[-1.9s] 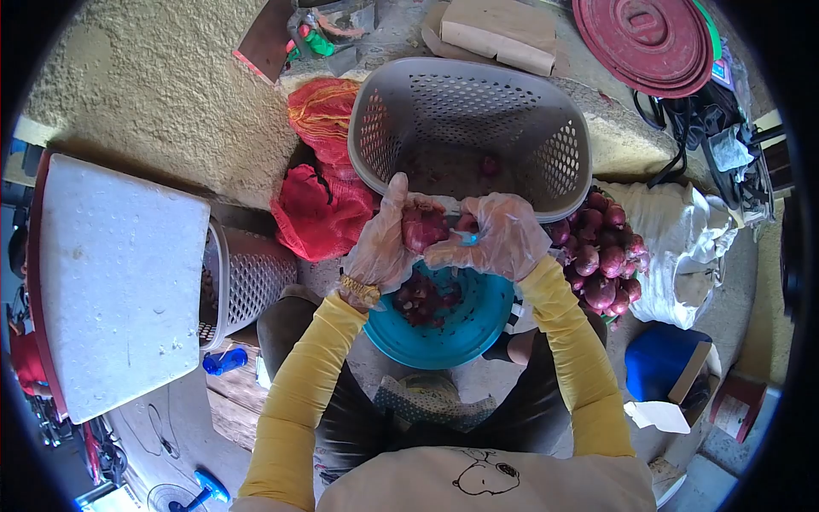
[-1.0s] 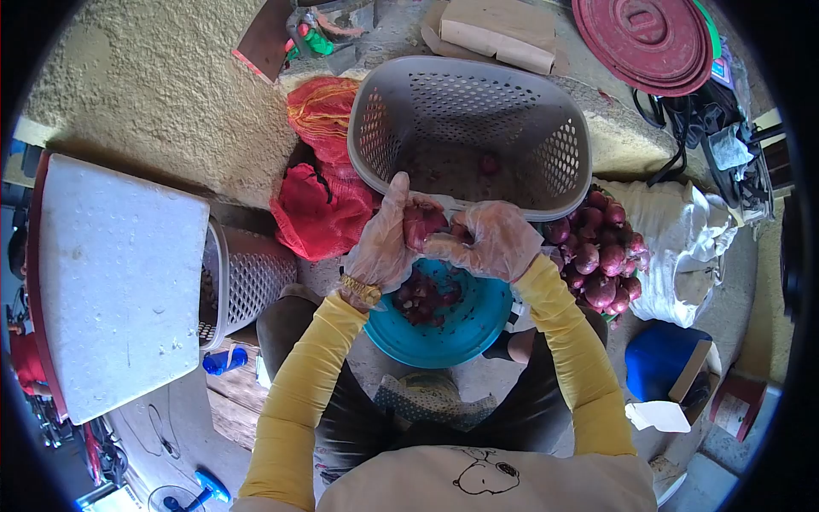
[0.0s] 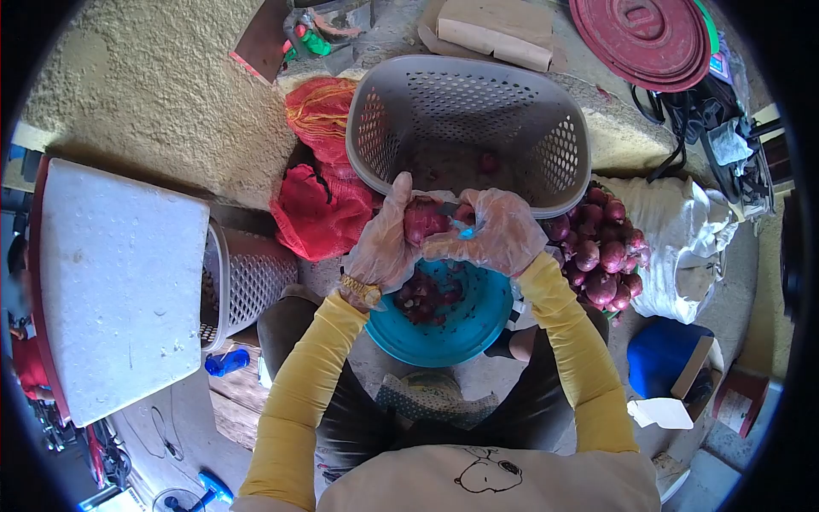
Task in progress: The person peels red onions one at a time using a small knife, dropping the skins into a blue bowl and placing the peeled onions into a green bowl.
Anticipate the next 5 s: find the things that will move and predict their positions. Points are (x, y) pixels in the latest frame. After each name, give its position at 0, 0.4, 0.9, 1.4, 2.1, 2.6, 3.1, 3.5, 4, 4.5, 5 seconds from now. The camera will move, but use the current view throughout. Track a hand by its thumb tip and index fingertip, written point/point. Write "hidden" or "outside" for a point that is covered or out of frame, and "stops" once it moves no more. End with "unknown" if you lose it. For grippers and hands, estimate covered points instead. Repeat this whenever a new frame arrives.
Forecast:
red onion: (425, 223) (427, 224) (424, 221) (408, 213) (429, 223) (429, 224) (428, 223) (428, 222) (426, 222) (408, 213) (428, 209)
small knife with blue and pink handle: (470, 230) (468, 233) (468, 234) (458, 227) (463, 230) (462, 233) (461, 231) (461, 235) (464, 235) (461, 227) (465, 210)
left hand: (399, 177)/(447, 196) (400, 179)/(447, 198) (398, 179)/(446, 199) (375, 177)/(404, 182) (402, 181)/(445, 194) (406, 183)/(446, 194) (405, 181)/(445, 194) (406, 183)/(443, 195) (401, 181)/(442, 196) (376, 177)/(416, 185) (397, 182)/(433, 183)
right hand: (432, 260)/(468, 214) (434, 260)/(454, 209) (433, 249)/(449, 224) (427, 293)/(450, 261) (434, 251)/(462, 220) (434, 249)/(457, 220) (436, 249)/(460, 217) (437, 252)/(462, 226) (429, 253)/(456, 237) (426, 286)/(457, 261) (425, 237)/(448, 199)

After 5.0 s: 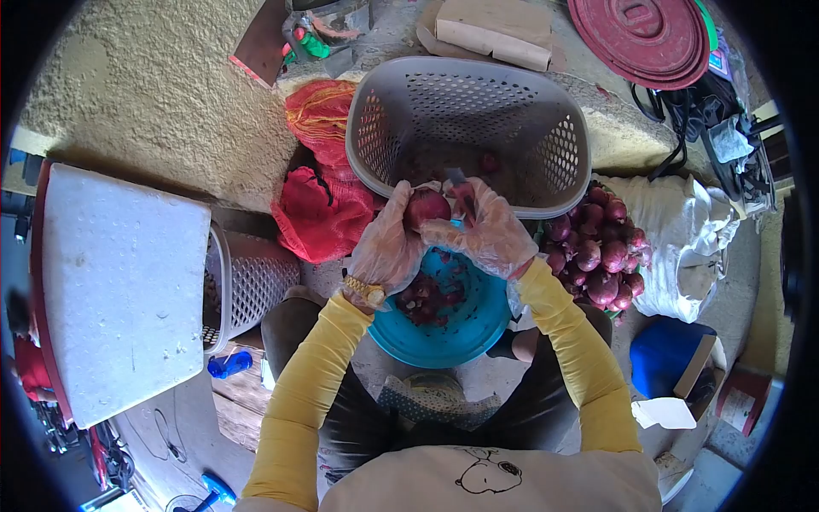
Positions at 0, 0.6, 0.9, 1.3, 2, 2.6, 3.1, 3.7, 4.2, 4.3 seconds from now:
red onion: (427, 211) (441, 211) (435, 212) (436, 211) (431, 216) (437, 212) (439, 211) (442, 211) (412, 215) (408, 215)
small knife with blue and pink handle: (465, 211) (477, 238) (474, 247) (476, 249) (474, 252) (479, 249) (482, 248) (487, 244) (478, 235) (482, 231)
left hand: (396, 185)/(432, 185) (430, 214)/(440, 202) (298, 415)/(292, 338) outside outside outside outside (392, 195)/(397, 171) (386, 191)/(415, 186) (381, 191)/(411, 185)
right hand: (425, 238)/(448, 200) (437, 215)/(442, 202) (441, 207)/(435, 204) (443, 202)/(437, 206) (437, 211)/(433, 204) (440, 210)/(437, 199) (442, 210)/(438, 199) (444, 213)/(445, 192) (451, 212)/(447, 208) (469, 196)/(457, 206)

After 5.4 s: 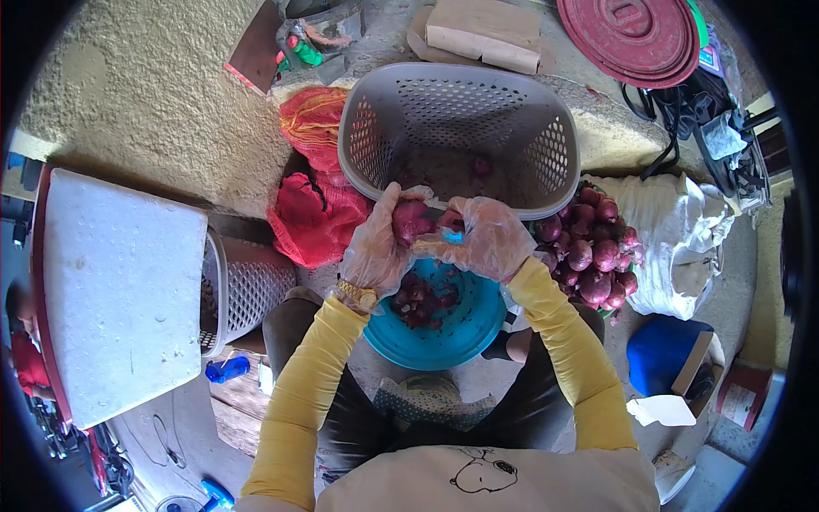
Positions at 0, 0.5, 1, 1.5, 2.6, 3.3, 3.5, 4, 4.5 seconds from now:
left hand: (411, 220)/(418, 187) (422, 227)/(408, 181) (404, 220)/(401, 180) (386, 186)/(422, 193) (383, 185)/(400, 186) (400, 191)/(429, 190) (402, 198)/(427, 191) (423, 212)/(424, 189) (432, 229)/(421, 191)
right hand: (429, 255)/(447, 218) (422, 246)/(438, 224) (420, 264)/(438, 236) (422, 251)/(453, 222) (423, 283)/(452, 256) (431, 252)/(454, 215) (431, 256)/(455, 219) (423, 249)/(447, 227) (427, 251)/(457, 221)

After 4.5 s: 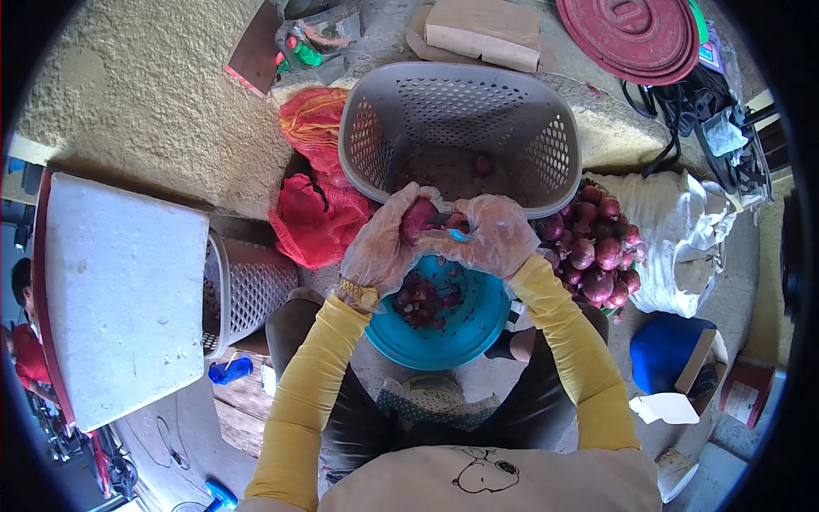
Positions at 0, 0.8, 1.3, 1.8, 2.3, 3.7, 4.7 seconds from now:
left hand: (434, 229)/(422, 191) (430, 222)/(429, 191) (399, 186)/(430, 192) (385, 182)/(418, 189) (399, 202)/(422, 190) (390, 188)/(419, 192) (433, 234)/(425, 187)
right hand: (428, 251)/(459, 221) (437, 250)/(459, 222) (430, 246)/(448, 220) (424, 275)/(443, 243) (434, 253)/(458, 219) (430, 282)/(447, 247) (431, 254)/(457, 211)

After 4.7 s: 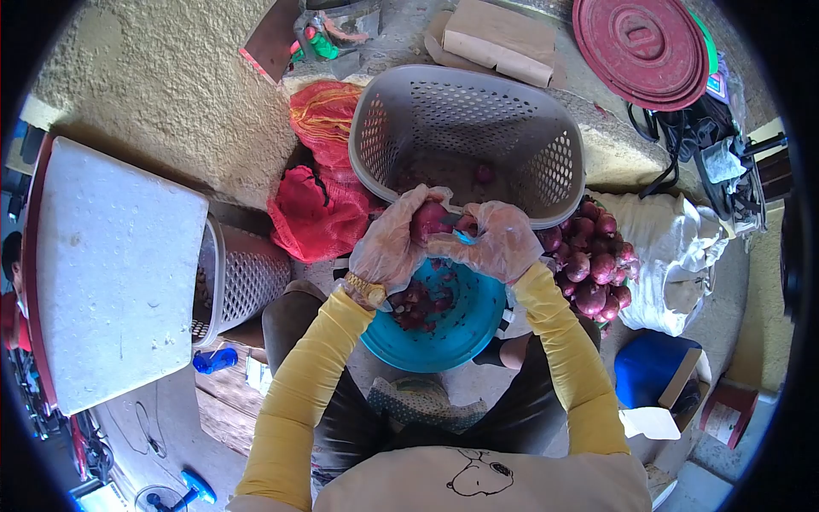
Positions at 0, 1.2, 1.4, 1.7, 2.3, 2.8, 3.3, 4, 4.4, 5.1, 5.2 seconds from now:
left hand: (443, 235)/(437, 189) (433, 219)/(439, 190) (412, 193)/(437, 190) (409, 188)/(435, 192) (409, 187)/(436, 192) (407, 184)/(438, 189) (443, 237)/(443, 194) (443, 234)/(449, 195) (441, 231)/(448, 193) (438, 222)/(447, 198) (441, 228)/(447, 195)
right hand: (438, 256)/(465, 215) (438, 247)/(469, 215) (438, 243)/(466, 217) (440, 236)/(457, 226) (436, 245)/(468, 216) (436, 239)/(461, 225) (443, 248)/(472, 216) (440, 241)/(464, 232) (444, 258)/(469, 227) (443, 246)/(470, 219) (440, 249)/(466, 220)

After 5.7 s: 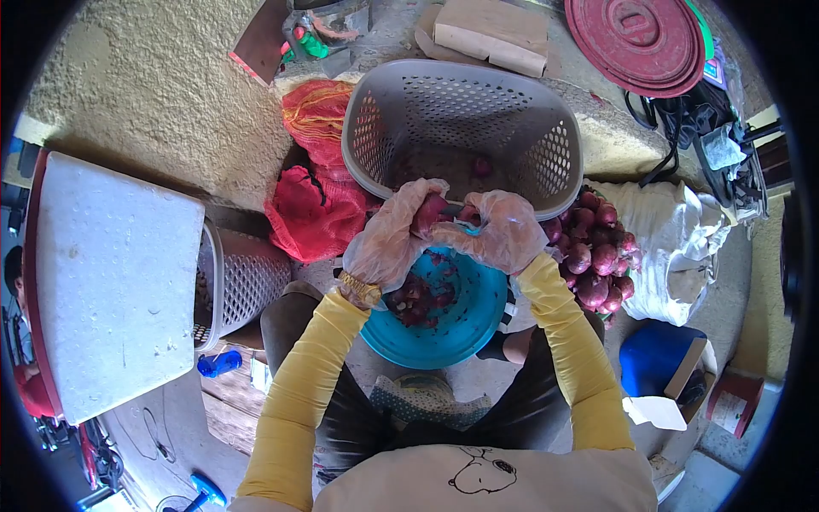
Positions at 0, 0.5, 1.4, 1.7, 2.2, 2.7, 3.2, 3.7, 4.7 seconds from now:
red onion: (431, 216) (431, 216) (429, 214) (430, 216) (428, 214) (429, 215) (431, 213) (409, 203) (421, 212)
left hand: (432, 224)/(437, 185) (430, 205)/(438, 192) (432, 218)/(438, 191) (425, 201)/(439, 190) (422, 195)/(435, 190) (433, 206)/(436, 189) (412, 187)/(440, 192) (383, 179)/(409, 177) (395, 183)/(428, 187)
right hand: (441, 244)/(469, 212) (439, 238)/(469, 212) (438, 234)/(468, 215) (438, 234)/(457, 223) (439, 247)/(466, 214) (436, 245)/(466, 208) (433, 244)/(452, 219) (433, 283)/(453, 256) (433, 246)/(459, 214)

